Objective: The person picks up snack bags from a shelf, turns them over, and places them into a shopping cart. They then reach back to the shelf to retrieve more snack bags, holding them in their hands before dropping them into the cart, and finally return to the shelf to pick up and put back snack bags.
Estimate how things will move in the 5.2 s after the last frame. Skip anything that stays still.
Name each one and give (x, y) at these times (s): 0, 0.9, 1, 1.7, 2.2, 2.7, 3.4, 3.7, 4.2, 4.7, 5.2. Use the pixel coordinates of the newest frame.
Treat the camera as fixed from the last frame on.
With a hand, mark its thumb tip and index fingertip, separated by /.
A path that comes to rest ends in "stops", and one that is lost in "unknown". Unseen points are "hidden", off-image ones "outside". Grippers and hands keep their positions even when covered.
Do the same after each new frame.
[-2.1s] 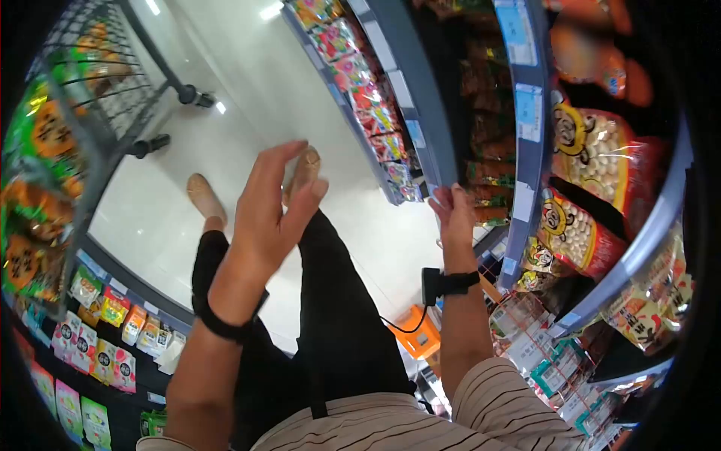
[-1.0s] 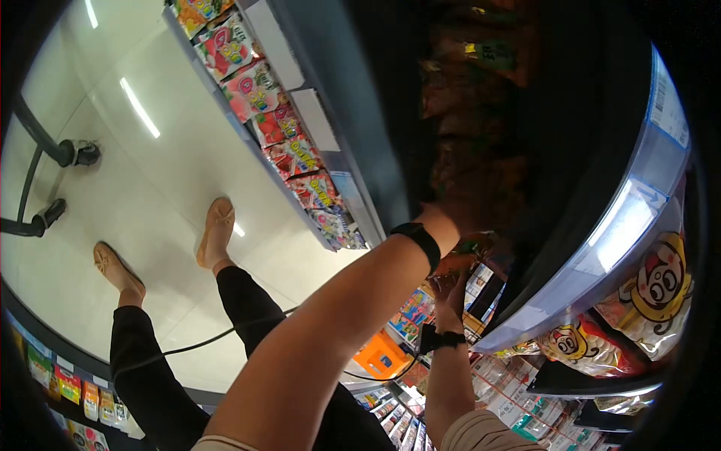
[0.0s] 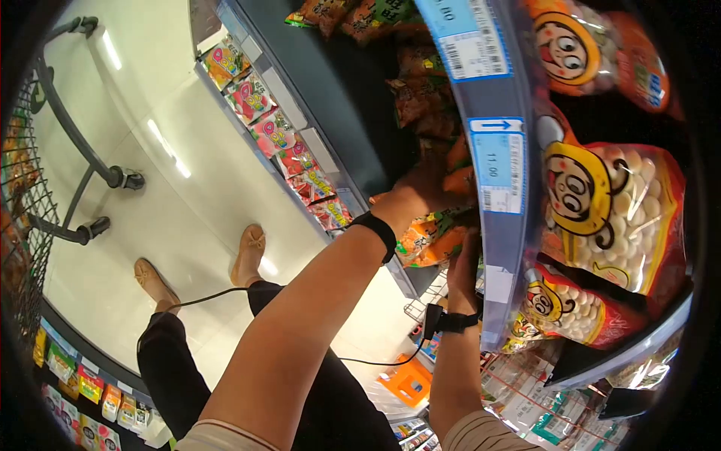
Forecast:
bunch of orange snack bags: (437, 229) (400, 226) (395, 231) (384, 232) (228, 353) hidden hidden hidden hidden hidden hidden
bunch of green and orange snack bags: (389, 28) (389, 28) (389, 28) (389, 28) (389, 28) (389, 28) (389, 28) (389, 28) (389, 28) (317, 23) (320, 50)
left hand: (465, 205)/(450, 157) (436, 180)/(420, 154) (435, 187)/(415, 163) (439, 171)/(404, 158) unknown
right hand: (466, 240)/(471, 230) (459, 214)/(443, 203) (453, 217)/(437, 204) (440, 204)/(428, 194) outside/(256, 300) unknown

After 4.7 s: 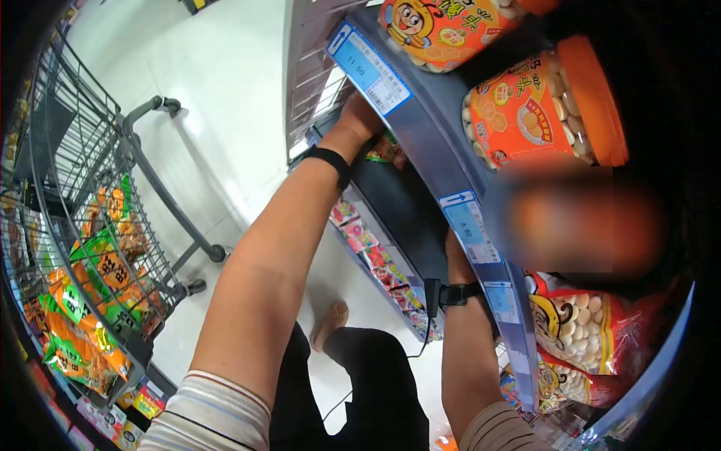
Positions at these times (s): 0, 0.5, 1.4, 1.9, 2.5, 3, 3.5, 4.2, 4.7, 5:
bunch of green and orange snack bags: (389, 149) (394, 171) (430, 230) (439, 252) (433, 270) (426, 287) (113, 363) (75, 323) (87, 322) (87, 322)
left hand: (394, 109)/(398, 94) (406, 113)/(408, 102) (440, 167)/(439, 154) (472, 183)/(478, 166) (504, 246)/(506, 226) (433, 305)/(393, 258) unknown
right hand: (457, 202)/(475, 195) (457, 195)/(473, 190) (474, 219)/(483, 211) (499, 252)/(505, 243) (503, 287)/(508, 277) (452, 316)/(445, 297) unknown

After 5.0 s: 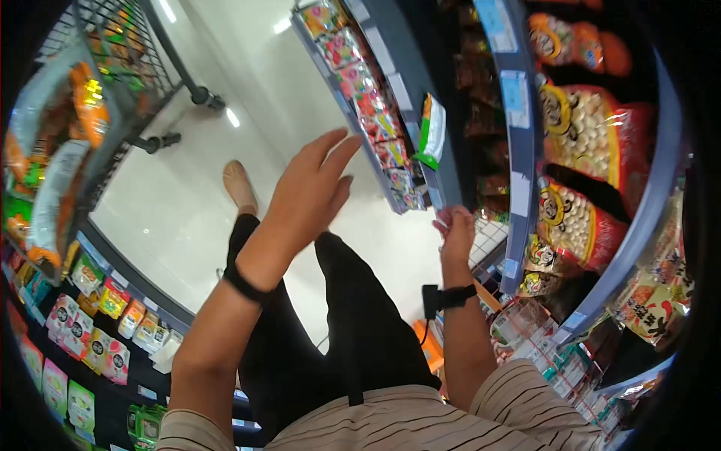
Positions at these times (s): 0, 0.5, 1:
green and silver snack bag: (430, 132) (433, 124) (441, 113)
bunch of orange and green snack bags: (484, 124) (484, 124) (464, 148)
left hand: (344, 182)/(359, 139) (425, 145)/(446, 133) (429, 135)/(449, 123)
right hand: (456, 209)/(455, 206) (493, 224)/(488, 228) (504, 215)/(503, 214)

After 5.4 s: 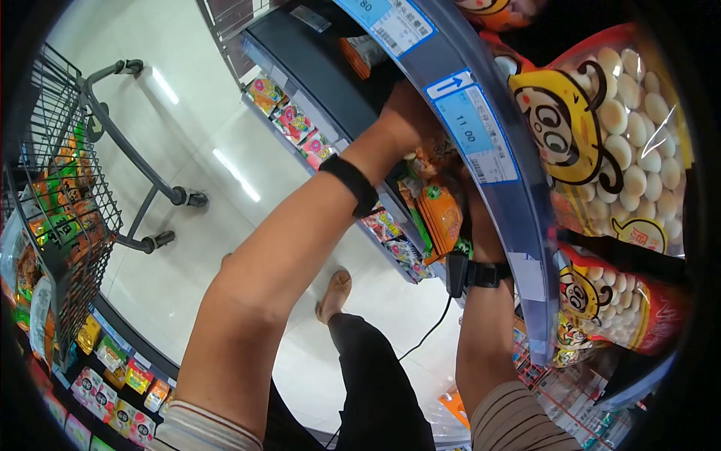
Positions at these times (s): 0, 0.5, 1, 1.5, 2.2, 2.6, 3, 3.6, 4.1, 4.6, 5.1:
bunch of orange and green snack bags: (434, 169) (424, 158) (402, 144) (384, 143) (244, 208) (30, 279) (24, 257) (23, 239) (21, 243) (23, 255) (23, 255)
bunch of orange, green and silver snack bags: hidden hidden hidden hidden (401, 196) (401, 196) (401, 196) (401, 196) (401, 196) (401, 196) (432, 201)
left hand: (455, 111)/(456, 95) (437, 108)/(417, 87) (418, 101)/(391, 84) (366, 124)/(345, 106) (133, 332)/(111, 266) unknown

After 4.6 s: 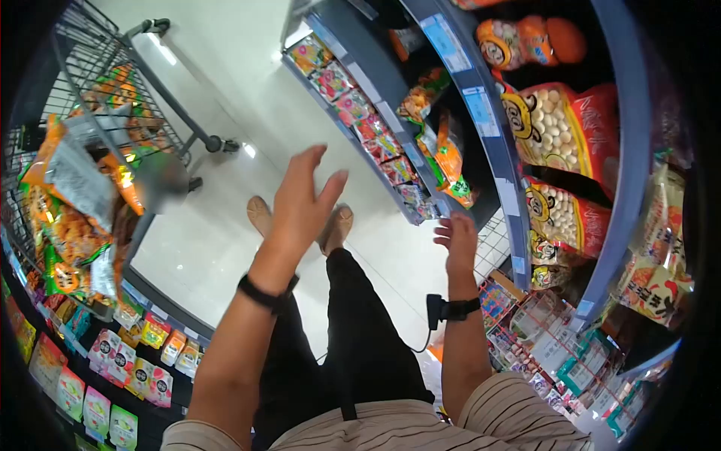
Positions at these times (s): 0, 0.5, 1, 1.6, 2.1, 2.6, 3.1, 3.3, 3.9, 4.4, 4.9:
bunch of orange, green and silver snack bags: (437, 141) (441, 152) (439, 158) (429, 171) (197, 224) (99, 215) (90, 188) (107, 202) stops
bunch of orange and green snack bags: hidden hidden hidden hidden hidden hidden hidden hidden (388, 15) (426, 11) (437, 22)
left hand: (342, 174)/(322, 144) (442, 109)/(416, 77) (447, 119)/(438, 124) (443, 174)/(419, 149) (151, 366)/(112, 296) (49, 313)/(28, 307) unknown
right hand: (453, 216)/(450, 212) (474, 182)/(458, 188) (479, 170)/(464, 167) (462, 186)/(446, 179) (205, 296)/(212, 180) (70, 285)/(40, 193) (68, 234)/(54, 152) (153, 182)/(163, 133) (435, 71)/(437, 70) (465, 53)/(468, 50) (458, 37)/(461, 29)

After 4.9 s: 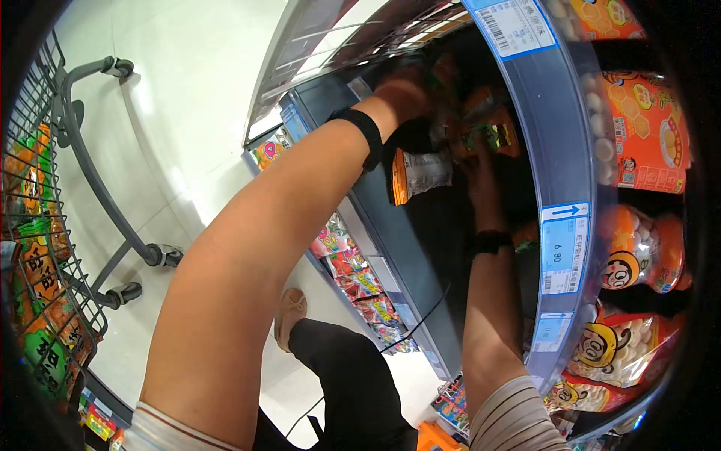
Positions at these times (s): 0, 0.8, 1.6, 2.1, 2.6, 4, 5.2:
bunch of orange and green snack bags: (456, 130) (447, 141) (436, 207) (346, 442) hidden hidden hidden
left hand: (441, 91)/(435, 79) (468, 100)/(449, 97) (452, 180)/(447, 197) outside/(297, 439) unknown
right hand: (477, 152)/(478, 138) (478, 137)/(483, 125) (462, 244)/(477, 214) (407, 414)/(374, 372) unknown

